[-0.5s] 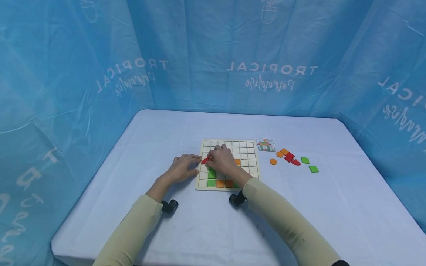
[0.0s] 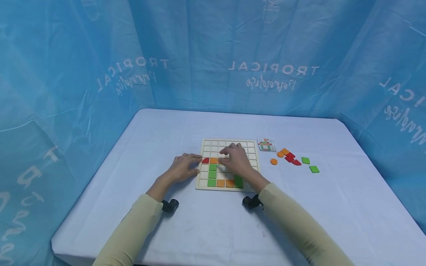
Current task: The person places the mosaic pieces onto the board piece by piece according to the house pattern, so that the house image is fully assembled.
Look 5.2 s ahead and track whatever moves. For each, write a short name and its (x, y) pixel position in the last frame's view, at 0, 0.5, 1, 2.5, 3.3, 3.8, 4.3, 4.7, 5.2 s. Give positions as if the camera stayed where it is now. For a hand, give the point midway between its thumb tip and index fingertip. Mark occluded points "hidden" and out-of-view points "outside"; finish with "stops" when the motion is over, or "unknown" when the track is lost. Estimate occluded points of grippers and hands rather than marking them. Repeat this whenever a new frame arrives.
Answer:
red quarter-circle tile: (297, 163) (297, 162) (297, 162) (298, 163) (252, 158) (245, 160) stops
right hand: (216, 156) (269, 158) (290, 163) (289, 165) (245, 160) (238, 161) (238, 162) (239, 161) (250, 160)

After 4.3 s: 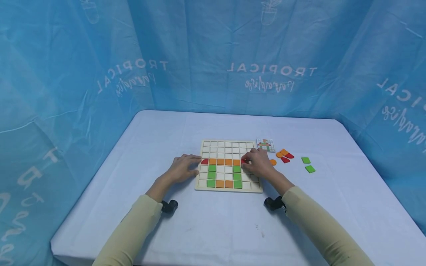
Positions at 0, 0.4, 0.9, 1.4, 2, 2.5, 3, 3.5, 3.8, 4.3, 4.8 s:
red quarter-circle tile: (286, 160) (286, 160) (286, 160) (286, 160) (286, 160) (286, 160) (285, 160) (285, 159) (284, 158) (275, 154) (233, 153)
right hand: (237, 162) (238, 162) (249, 160) (274, 161) (303, 164) (299, 160) (284, 159) (282, 161) (282, 162) (272, 156) (231, 154)

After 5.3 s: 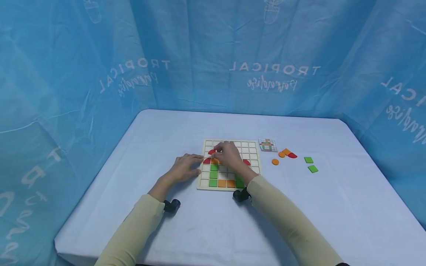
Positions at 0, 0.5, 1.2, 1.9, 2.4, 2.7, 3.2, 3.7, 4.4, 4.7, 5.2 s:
green square tile: (313, 168) (313, 168) (313, 168) (313, 168) (312, 168) (312, 168) (313, 168) (293, 164) (239, 155) (228, 152) (223, 153)
right hand: (209, 152) (212, 153) (213, 151) (282, 156) (306, 164) (308, 168) (308, 168) (288, 164) (235, 155) (222, 152) (218, 153)

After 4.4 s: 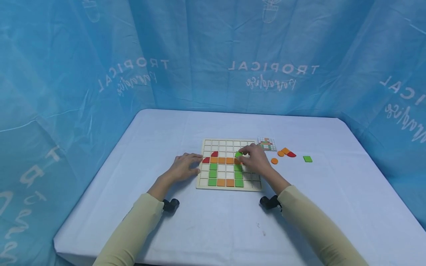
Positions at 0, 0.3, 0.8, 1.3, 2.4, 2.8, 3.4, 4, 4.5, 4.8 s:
green square tile: (238, 154) (227, 151) (222, 152) stops
green square tile: (308, 159) (308, 159) (308, 159) (308, 159) (308, 158) (308, 157) (306, 160) (297, 157) (263, 152) (243, 151)
right hand: (234, 155) (222, 152) (217, 152) (217, 153) (275, 150) (297, 156) (300, 161) (292, 157) (258, 152) (238, 151)

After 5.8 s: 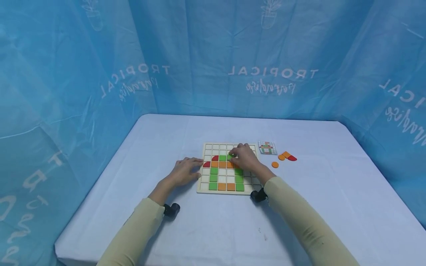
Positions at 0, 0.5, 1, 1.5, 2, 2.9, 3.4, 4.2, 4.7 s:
red quarter-circle tile: (292, 158) (292, 158) (292, 158) (292, 158) (291, 158) (291, 160) (289, 157) (288, 157) (268, 154)
right hand: (224, 157) (225, 156) (243, 153) (280, 156) (285, 160) (289, 164) (282, 160) (281, 159) (261, 155)

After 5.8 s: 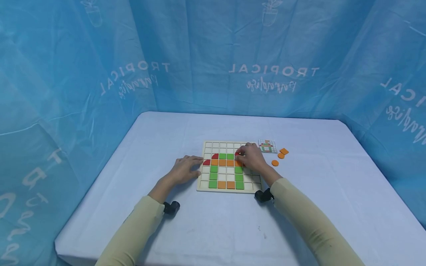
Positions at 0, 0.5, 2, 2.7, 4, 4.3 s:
orange square tile: (284, 151) (284, 151) (284, 151) (284, 151) (245, 147) (235, 146)
right hand: (231, 155) (231, 155) (282, 153) (280, 153) (242, 148) (232, 146)

